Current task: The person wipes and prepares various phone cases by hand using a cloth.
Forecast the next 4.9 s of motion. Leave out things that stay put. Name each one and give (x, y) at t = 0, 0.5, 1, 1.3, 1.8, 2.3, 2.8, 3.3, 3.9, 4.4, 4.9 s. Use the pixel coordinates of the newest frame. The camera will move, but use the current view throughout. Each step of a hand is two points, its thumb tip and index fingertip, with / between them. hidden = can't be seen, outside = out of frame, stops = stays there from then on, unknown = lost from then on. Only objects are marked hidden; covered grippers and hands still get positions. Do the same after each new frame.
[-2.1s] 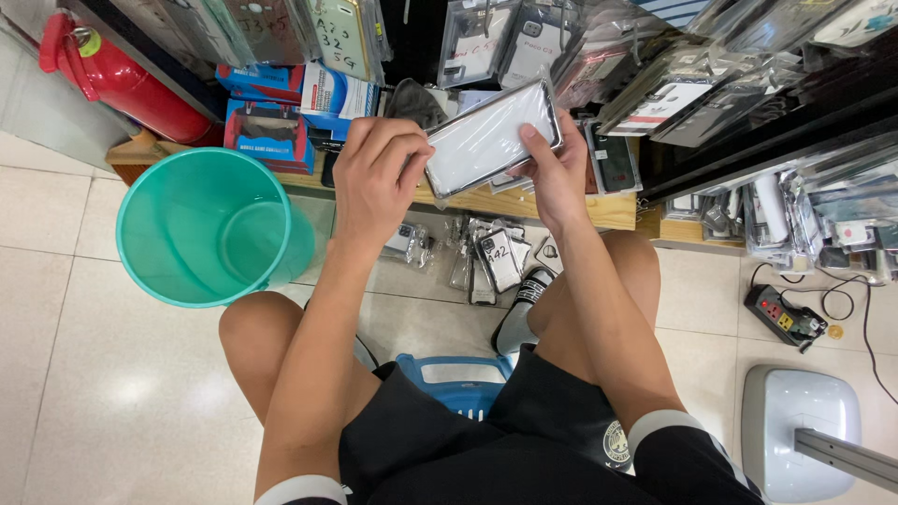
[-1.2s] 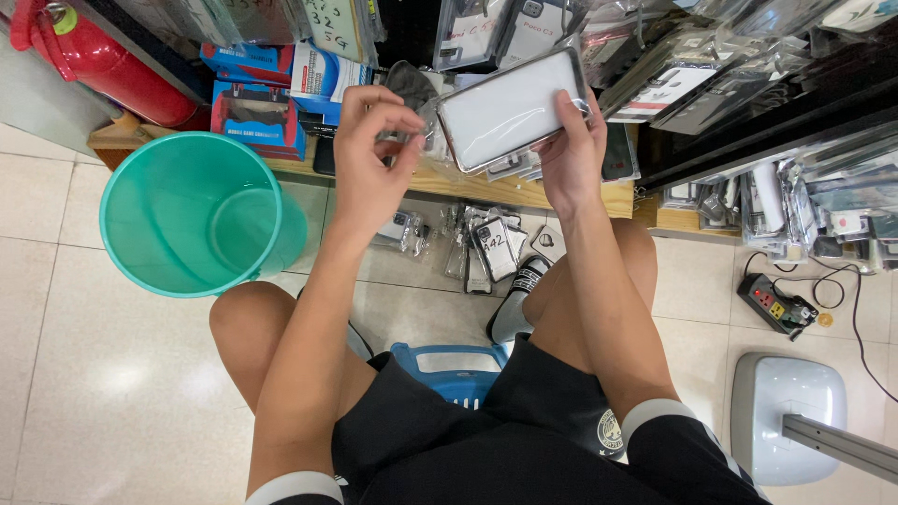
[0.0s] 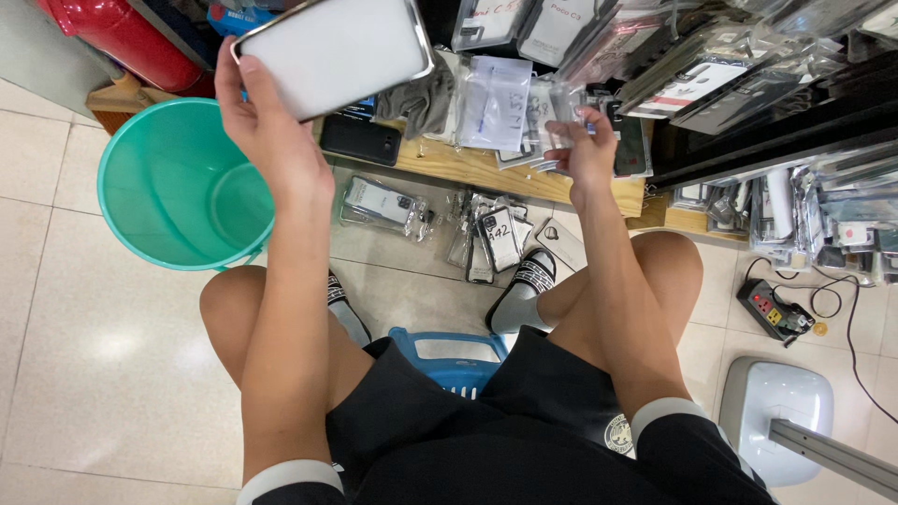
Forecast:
clear phone case with dark rim: (334, 50) (445, 74) (505, 108) (495, 128) (481, 126) (504, 123) (507, 111) (472, 124) (299, 68) (256, 102) (284, 70)
white foam insert: (334, 52) (440, 74) (504, 105) (500, 127) (490, 122) (503, 143) (396, 82) (468, 107) (505, 128) (507, 85) (507, 85)
clear plastic sleeve: (564, 123) (542, 124) hidden hidden hidden hidden hidden hidden hidden hidden hidden
gray cloth: (420, 101) (420, 101) (420, 101) (420, 101) (420, 101) (420, 101) (420, 101) (420, 101) (420, 101) (335, 80) (33, 93)
left hand: (246, 65)/(230, 42) (402, 126)/(386, 94) (482, 135)/(448, 109) (477, 120)/(477, 97) (450, 114)/(457, 82) (471, 127)/(450, 124) (355, 94)/(379, 93) (469, 120)/(461, 90) (226, 96)/(270, 13) (188, 123)/(252, 54) (220, 85)/(274, 16)
right hand: (573, 125)/(577, 117) (519, 148)/(529, 132) (538, 109)/(530, 91) (474, 148)/(480, 120) (471, 158)/(491, 100) (530, 122)/(497, 97) (541, 103)/(506, 100) (512, 127)/(494, 137) (513, 112)/(522, 110) (427, 127)/(420, 122) (465, 97)/(487, 75)

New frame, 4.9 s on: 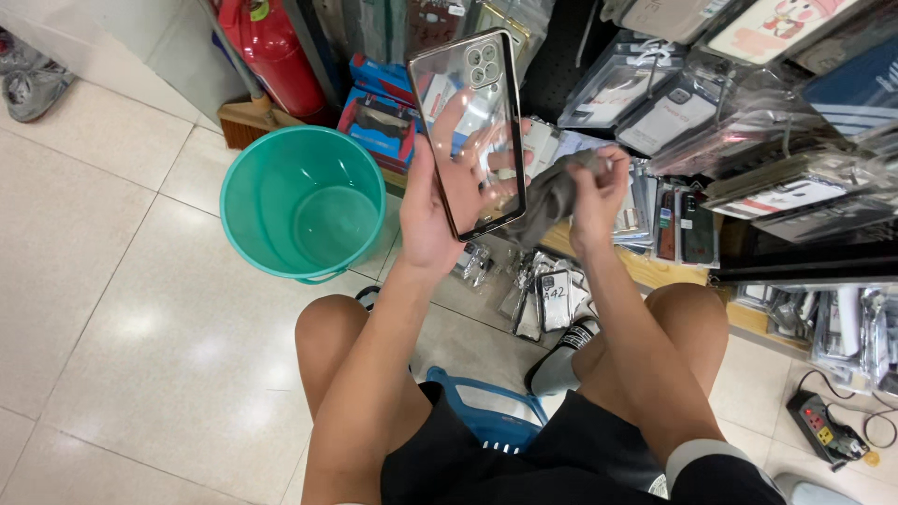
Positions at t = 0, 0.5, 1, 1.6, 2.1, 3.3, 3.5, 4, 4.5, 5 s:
clear phone case with dark rim: (470, 135) (628, 189) (620, 201) (593, 199) (605, 210) (587, 195) (587, 192) (589, 189) (592, 204) (614, 226)
gray cloth: (554, 194) (887, 234) (819, 216) (752, 246) (841, 237) (683, 273) (661, 270) (685, 254) (732, 236) (813, 252)
left hand: (422, 140)/(471, 91) (615, 190)/(615, 136) (613, 193)/(615, 151) (570, 187)/(594, 158) (592, 200)/(611, 171) (567, 173)/(587, 151) (567, 172)/(590, 150) (570, 178)/(588, 148) (585, 198)/(583, 167) (608, 213)/(617, 192)
right hand: (570, 169)/(596, 154) (630, 218)/(669, 177) (639, 195)/(643, 161) (612, 213)/(611, 190) (662, 184)/(661, 167) (576, 263)/(568, 249) (559, 256)/(564, 247) (576, 240)/(581, 239) (604, 196)/(601, 198) (652, 187)/(640, 198)

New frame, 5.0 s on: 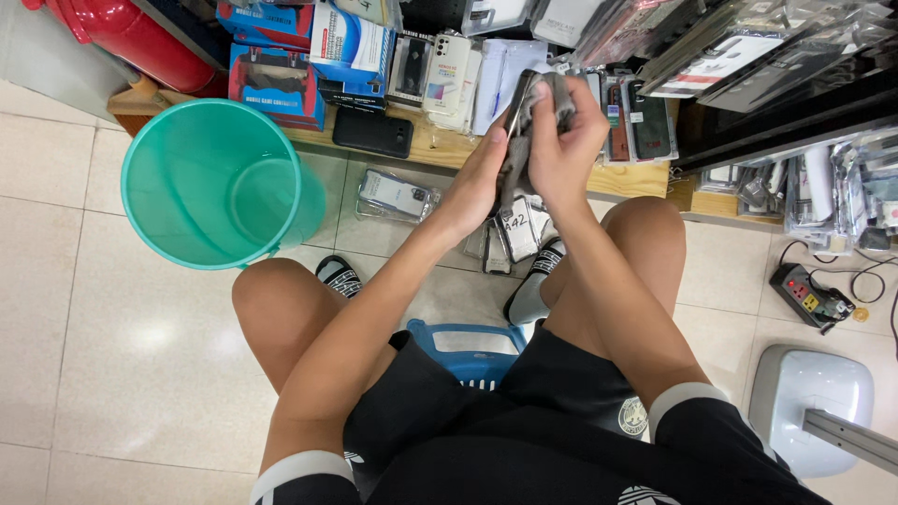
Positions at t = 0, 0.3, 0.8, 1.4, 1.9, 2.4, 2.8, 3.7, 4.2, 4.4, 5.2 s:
clear phone case with dark rim: (516, 140) (466, 110) (479, 116) (397, 85) (447, 122) (480, 145) (477, 149) (475, 134) (466, 120) (448, 109) (422, 110)
gray cloth: (533, 133) (470, 216) (474, 178) (513, 141) (465, 142) (526, 84) (507, 83) (466, 126) (497, 150) (484, 148) (432, 155)
left hand: (499, 127)/(518, 100) (433, 91)/(467, 61) (449, 102)/(505, 124) (360, 64)/(397, 43) (412, 86)/(485, 86) (461, 112)/(487, 73) (462, 113)/(512, 100) (448, 101)/(495, 84) (445, 110)/(448, 50) (421, 106)/(405, 44) (457, 113)/(389, 47)
right hand: (543, 85)/(537, 101) (444, 181)/(451, 192) (465, 149)/(480, 171) (574, 78)/(536, 81) (477, 143)/(482, 97) (494, 125)/(500, 67) (491, 118)/(493, 49) (473, 152)/(477, 90) (498, 116)/(518, 145) (482, 131)/(474, 131) (439, 164)/(460, 181)

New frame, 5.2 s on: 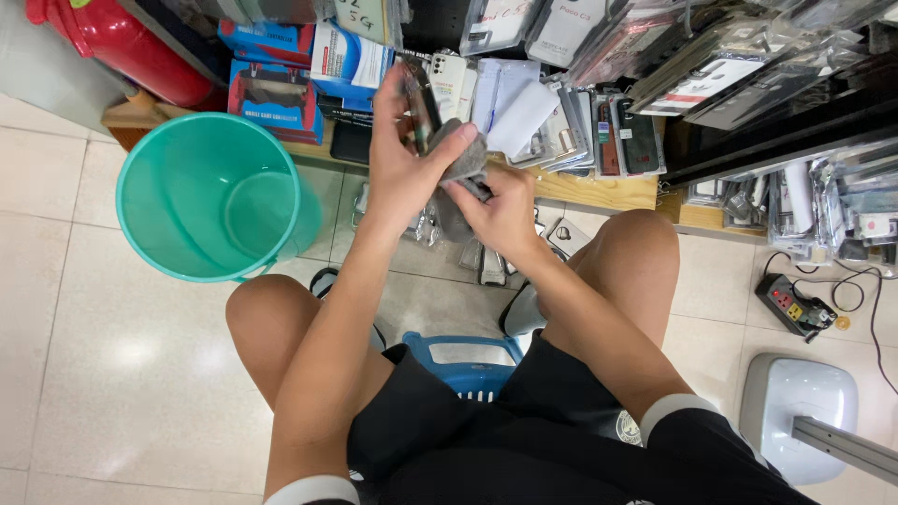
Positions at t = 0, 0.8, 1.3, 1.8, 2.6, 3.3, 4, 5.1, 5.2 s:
clear phone case with dark rim: (432, 126) (316, 113) (354, 129) (372, 119) (458, 126) (487, 118) (436, 149) (462, 160) (448, 148)
white foam insert: (522, 119) (522, 119) (520, 115) (453, 130) (462, 120) (500, 108) (440, 119) (464, 165) (444, 159)
clear plastic sleeve: hidden hidden hidden hidden hidden hidden (558, 113) (456, 133) (439, 126)
gray cloth: (459, 171) (422, 112) (439, 72) stops
left hand: (468, 130)/(402, 66) (289, 85)/(277, 70) (350, 98)/(321, 72) (308, 80)/(339, 57) (488, 100)/(462, 85) (481, 117)/(435, 79) (449, 126)/(422, 111) (480, 119)/(469, 144) (456, 105)/(447, 140)
right hand: (447, 178)/(467, 195) (448, 108)/(443, 111) (507, 135)/(519, 133) (473, 149)/(487, 136) (493, 167)/(487, 179) (502, 154)/(501, 145) (546, 128)/(565, 119) (485, 185)/(486, 156) (506, 173)/(526, 124)

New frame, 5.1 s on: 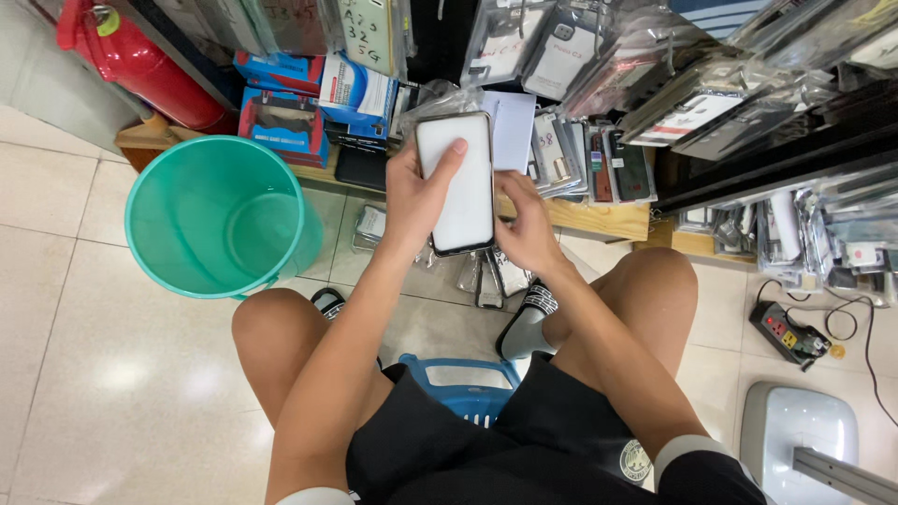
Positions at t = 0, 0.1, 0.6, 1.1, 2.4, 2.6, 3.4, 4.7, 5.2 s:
clear phone case with dark rim: (457, 182) (444, 170) (450, 158) (551, 127) (557, 153) (551, 159) (570, 159) (569, 151) (566, 158)
white foam insert: (457, 182) (444, 170) (450, 158) (547, 128) (553, 155) (549, 161) (566, 161) (566, 153) (562, 160)
clear plastic sleeve: (452, 157) (435, 151) (439, 142) (418, 152) (447, 201) (449, 204) (446, 220) (455, 231) (447, 227)
left hand: (474, 144)/(463, 167) (451, 131)/(443, 163) (449, 133)/(448, 152) (421, 136)/(405, 81) (445, 204)/(475, 161) (447, 208)/(479, 162) (477, 191)/(477, 148) (483, 190)/(488, 138) (475, 181)/(481, 131)
right hand: (480, 206)/(480, 179) (498, 195)/(517, 149) (472, 199)/(484, 173) (588, 162)/(606, 151) (592, 141)/(592, 132) (584, 145)/(585, 138) (609, 145)/(612, 144) (611, 141)/(613, 135) (607, 146)/(607, 140)

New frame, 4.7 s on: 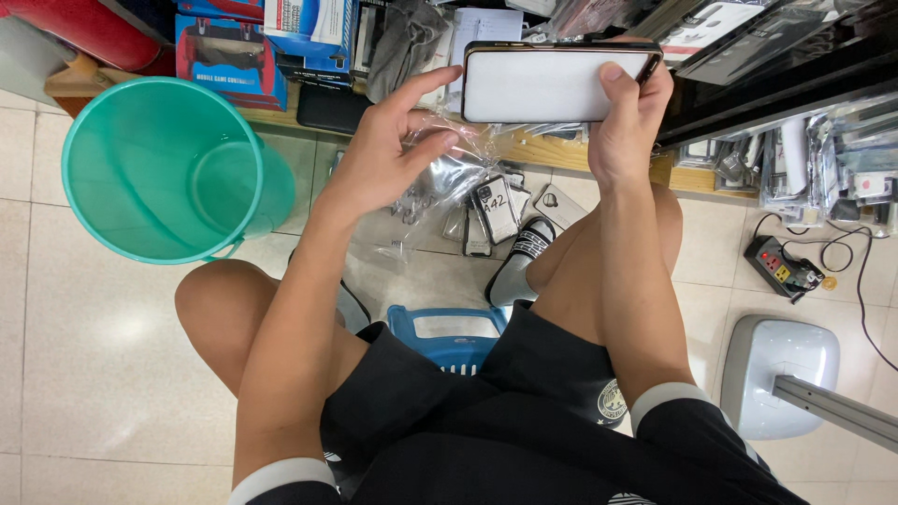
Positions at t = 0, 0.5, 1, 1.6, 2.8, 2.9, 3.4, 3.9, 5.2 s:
clear phone case with dark rim: (558, 83) (554, 93) (579, 73) (518, 223) (515, 165) (534, 126) (523, 111) (528, 122) (537, 136)
white foam insert: (554, 86) (550, 96) (575, 75) (518, 226) (515, 168) (533, 129) (521, 114) (527, 125) (536, 137)
clear plastic sleeve: (425, 187) (416, 183) (419, 170) (428, 156) (409, 183) (411, 186) (410, 189) (415, 204) (445, 225)
left hand: (455, 137)/(458, 72) (445, 126)/(449, 63) (438, 119)/(446, 97) (442, 119)/(443, 115) (419, 147)/(413, 146) (424, 153)/(420, 152) (435, 147)/(434, 134) (456, 161)/(455, 123) (465, 137)/(473, 138)
right hand: (608, 70)/(610, 61) (602, 75)/(603, 69) (636, 63)/(645, 56) (500, 184)/(485, 144) (529, 125)/(531, 80) (591, 78)/(587, 61) (562, 77)/(568, 60) (565, 76)/(569, 57) (562, 88)/(561, 74)

